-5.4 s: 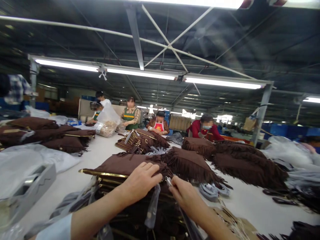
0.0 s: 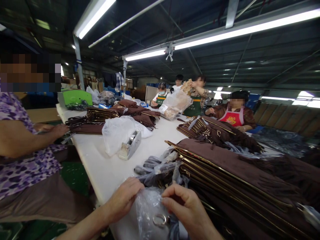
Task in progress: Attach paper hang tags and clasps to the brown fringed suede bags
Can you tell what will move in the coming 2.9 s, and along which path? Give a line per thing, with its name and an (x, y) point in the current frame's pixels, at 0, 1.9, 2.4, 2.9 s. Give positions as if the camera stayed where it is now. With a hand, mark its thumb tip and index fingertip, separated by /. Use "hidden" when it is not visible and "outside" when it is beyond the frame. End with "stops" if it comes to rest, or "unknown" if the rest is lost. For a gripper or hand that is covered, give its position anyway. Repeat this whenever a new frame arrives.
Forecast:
clear plastic wrapper: (150, 210) (120, 169) stops
coiled wrapped strap with clasps: (167, 225) outside outside outside
left hand: (138, 191)/(143, 197) (162, 220)/(163, 222) (191, 220)/(193, 227) (213, 217)/(210, 231)

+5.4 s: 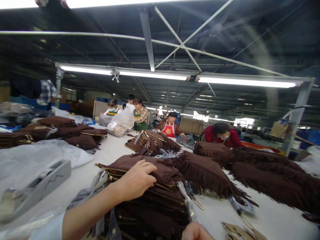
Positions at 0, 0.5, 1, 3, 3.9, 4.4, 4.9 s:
brown fringed suede bag: (147, 167) (151, 168) (148, 163) (139, 164) (140, 164) (139, 163) (139, 162)
left hand: (154, 183)/(154, 185) (130, 166)/(145, 164) (136, 152)/(137, 158) (159, 173)/(162, 176) unknown

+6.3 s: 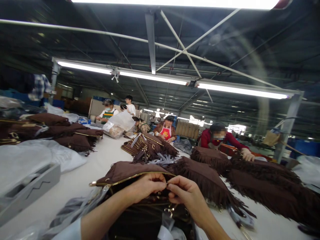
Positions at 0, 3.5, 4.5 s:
brown fringed suede bag: (134, 172) (149, 187) (164, 188)
left hand: (164, 188)/(163, 189) (81, 200)/(100, 196) (112, 189)/(108, 193)
right hand: (167, 184)/(167, 188) (127, 214)/(119, 216) (132, 187)/(127, 188)

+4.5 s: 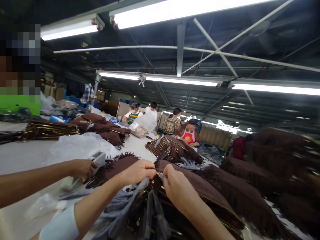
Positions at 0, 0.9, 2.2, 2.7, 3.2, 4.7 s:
brown fringed suede bag: (198, 187) (191, 183) (183, 179) stops
left hand: (154, 176)/(151, 178) (172, 187)/(185, 176) outside outside outside outside
right hand: (169, 178)/(164, 178) (254, 221)/(251, 229) outside outside outside unknown

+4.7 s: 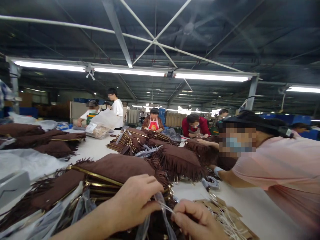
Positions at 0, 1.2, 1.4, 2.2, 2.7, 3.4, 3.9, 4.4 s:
brown paper hang tag with string: hidden hidden hidden hidden hidden (169, 203) (166, 199) (162, 198)
left hand: (159, 208)/(160, 204) (152, 200)/(156, 205) (152, 200)/(156, 204) (154, 200)/(158, 206) (150, 189)/(153, 195) (159, 180)/(161, 182) (154, 182)/(157, 190) (154, 175)/(155, 176)

